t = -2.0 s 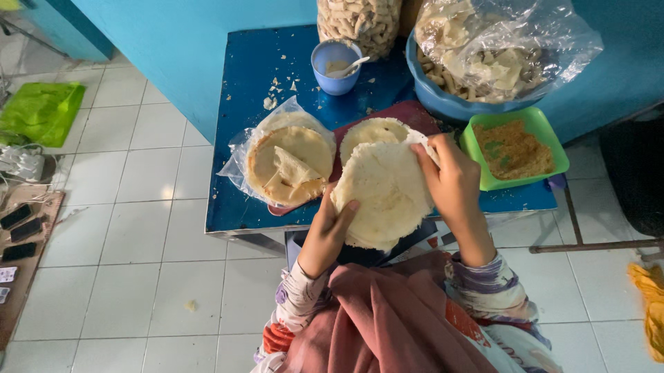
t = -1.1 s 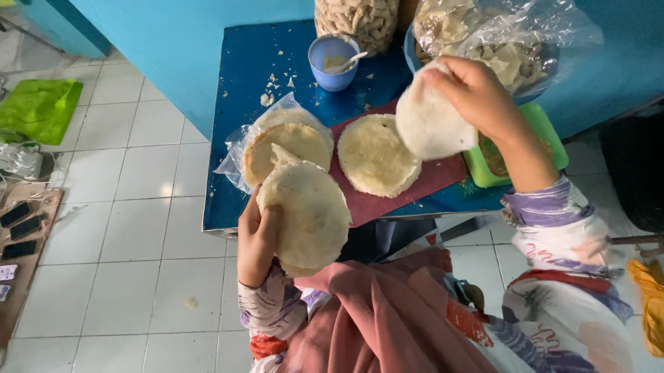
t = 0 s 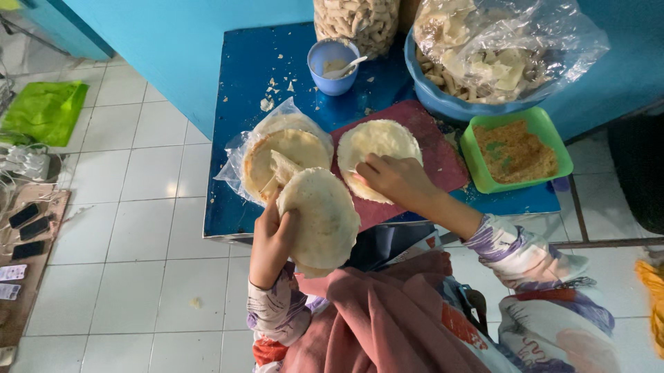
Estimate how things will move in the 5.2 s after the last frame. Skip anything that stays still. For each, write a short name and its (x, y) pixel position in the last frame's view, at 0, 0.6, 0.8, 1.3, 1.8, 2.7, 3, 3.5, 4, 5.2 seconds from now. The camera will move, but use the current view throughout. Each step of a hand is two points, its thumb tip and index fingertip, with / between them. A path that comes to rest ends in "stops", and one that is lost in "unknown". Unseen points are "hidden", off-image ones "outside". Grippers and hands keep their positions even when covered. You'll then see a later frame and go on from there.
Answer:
stack of thin round pastry wrappers: (319, 220) (320, 219) (316, 221) (318, 221) (317, 222) (321, 220) (319, 219) (332, 191) (334, 182) (355, 193)
left hand: (291, 212)/(291, 186) (294, 212)/(292, 187) (289, 214)/(291, 192) (291, 215)/(294, 192) (291, 214)/(293, 193) (295, 212)/(291, 185) (293, 212)/(288, 184) (301, 199)/(305, 174) (348, 220)/(322, 170) (365, 220)/(356, 181)
right hand: (361, 177)/(366, 170) (393, 130)/(386, 120) (395, 143)/(392, 137) (407, 185)/(406, 175) (410, 187)/(411, 180) (354, 157)/(350, 139) (355, 156)/(350, 122) (381, 149)/(371, 128) (363, 215)/(360, 207) (378, 214)/(373, 210)

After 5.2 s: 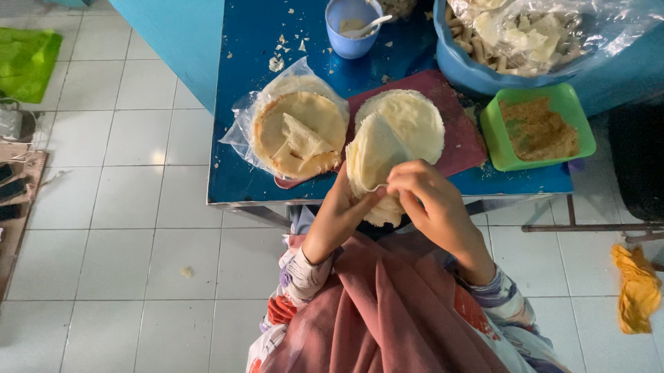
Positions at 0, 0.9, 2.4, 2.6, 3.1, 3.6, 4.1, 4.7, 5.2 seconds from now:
stack of thin round pastry wrappers: (375, 164) (379, 184) (300, 192) (316, 192) (323, 187) (335, 187) (333, 185) (335, 185) (373, 179)
thin round pastry wrapper: (381, 161) (421, 171) (437, 161) (430, 74) (398, 130) (396, 133) (396, 134) (395, 134) (402, 130)
left hand: (383, 192)/(373, 151) (364, 182)/(361, 154) (274, 181)/(273, 151) (289, 179)/(288, 148) (301, 182)/(294, 148) (316, 179)/(305, 147) (313, 180)/(301, 153) (314, 181)/(302, 151) (356, 180)/(352, 150)
right hand: (398, 187)/(394, 182) (438, 158)/(442, 154) (441, 112)/(440, 109) (426, 70)/(430, 66) (371, 152)/(363, 142) (387, 134)/(385, 125) (412, 102)/(414, 95) (409, 93)/(411, 87) (388, 214)/(392, 192)

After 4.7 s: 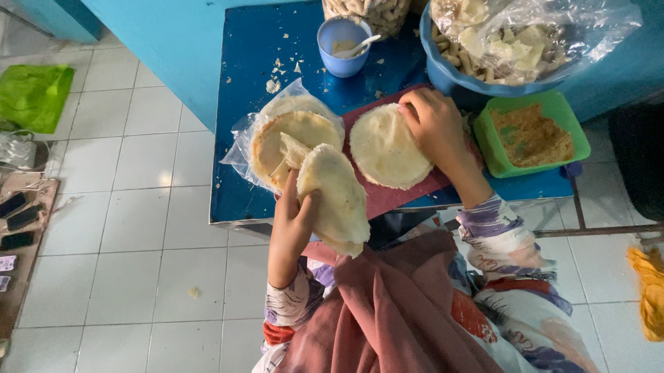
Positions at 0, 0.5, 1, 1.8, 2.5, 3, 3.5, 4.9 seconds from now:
stack of thin round pastry wrappers: (334, 199) (369, 191) (374, 182) (372, 186) (376, 198) (383, 204) (379, 217) (319, 203)
thin round pastry wrapper: hidden hidden hidden hidden (388, 193) (394, 192) (388, 201) (453, 173)
left hand: (313, 196)/(301, 167) (353, 193)/(349, 164) (389, 216)/(363, 163) (367, 199)/(355, 162) (379, 210)/(363, 173) (384, 212)/(370, 179) (366, 195)/(353, 176) (283, 192)/(285, 171)
right hand: (401, 106)/(403, 101) (385, 225)/(388, 203) (395, 203)/(393, 194) (394, 191)/(395, 186) (386, 193)/(392, 179) (397, 184)/(395, 170) (394, 193)/(393, 180) (442, 140)/(440, 143)

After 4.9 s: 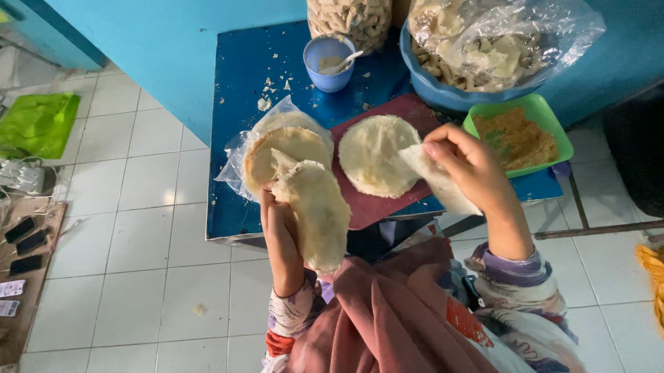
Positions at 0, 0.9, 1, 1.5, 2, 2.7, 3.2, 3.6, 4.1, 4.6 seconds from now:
stack of thin round pastry wrappers: (313, 214) (330, 208) (329, 207) (331, 208) (352, 196) (360, 194) (365, 198) (371, 200) (369, 202) (364, 203)
thin round pastry wrapper: (440, 179) (382, 152) stops
left hand: (277, 205)/(278, 185) (301, 204)/(299, 177) (299, 203)/(299, 175) (303, 202)/(301, 177) (327, 203)/(327, 176) (360, 215)/(346, 183) (363, 208)/(357, 193) (355, 209)/(352, 186) (371, 222)/(360, 192) (351, 211)/(334, 176)
right hand: (428, 147)/(427, 151) (358, 165)/(360, 161) (358, 166)/(358, 161) (353, 169)/(354, 163) (366, 233)/(369, 204) (365, 220)/(377, 201) (371, 212)/(384, 200) (403, 183)/(408, 191) (382, 197)/(387, 180) (399, 177)/(402, 167)

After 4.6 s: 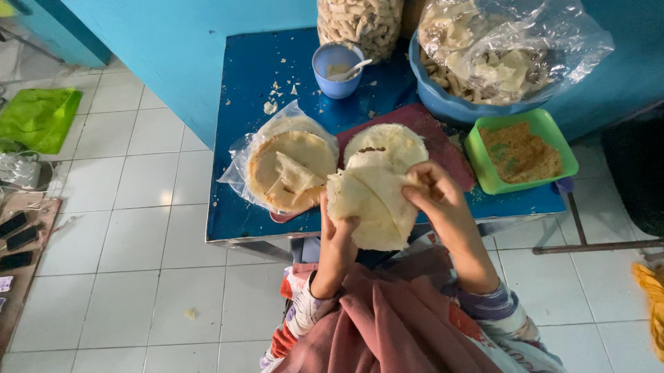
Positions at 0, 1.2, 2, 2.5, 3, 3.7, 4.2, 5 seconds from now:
stack of thin round pastry wrappers: (367, 211) (362, 223) (302, 213) (320, 214) (317, 213) (315, 213) (312, 215) (310, 217)
thin round pastry wrapper: (384, 191) (380, 216) (418, 203) (409, 191) (403, 123) (385, 160) stops
left hand: (353, 219)/(337, 183) (348, 233)/(344, 217) (281, 222)/(282, 197) (295, 219)/(300, 197) (292, 216)/(296, 194) (291, 216)/(296, 187) (288, 220)/(294, 190) (284, 219)/(291, 192)
right hand: (404, 187)/(407, 177) (380, 214)/(371, 200) (438, 188)/(425, 168) (422, 183)/(427, 172) (398, 140)/(410, 131) (427, 145)/(423, 139) (411, 148)/(418, 145) (417, 156)/(425, 155)

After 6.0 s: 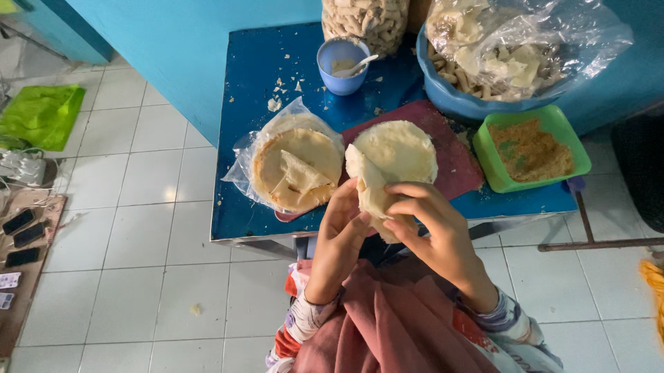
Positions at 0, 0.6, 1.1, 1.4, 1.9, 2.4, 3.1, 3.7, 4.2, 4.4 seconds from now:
stack of thin round pastry wrappers: (373, 195) (370, 202) (371, 216) (374, 214) (372, 222) (371, 225) (350, 210) (358, 213) (343, 210) (337, 209)
thin round pastry wrapper: hidden hidden (391, 218) (385, 218) (389, 218) (387, 226) (372, 209) (371, 209) (385, 192) (385, 186)
left hand: (365, 215)/(361, 179) (372, 220)/(351, 184) (367, 225)/(351, 185) (368, 226)/(353, 190) (362, 221)/(352, 194) (363, 229)/(357, 194) (337, 214)/(332, 197) (340, 210)/(333, 187) (314, 218)/(314, 195) (306, 218)/(303, 193)
right hand: (387, 220)/(392, 208) (388, 216)/(388, 210) (403, 202)/(392, 190) (381, 208)/(386, 193) (397, 203)/(398, 181) (381, 206)/(383, 189) (384, 216)/(380, 192) (392, 183)/(398, 173) (446, 154)/(450, 153) (457, 149)/(456, 148)

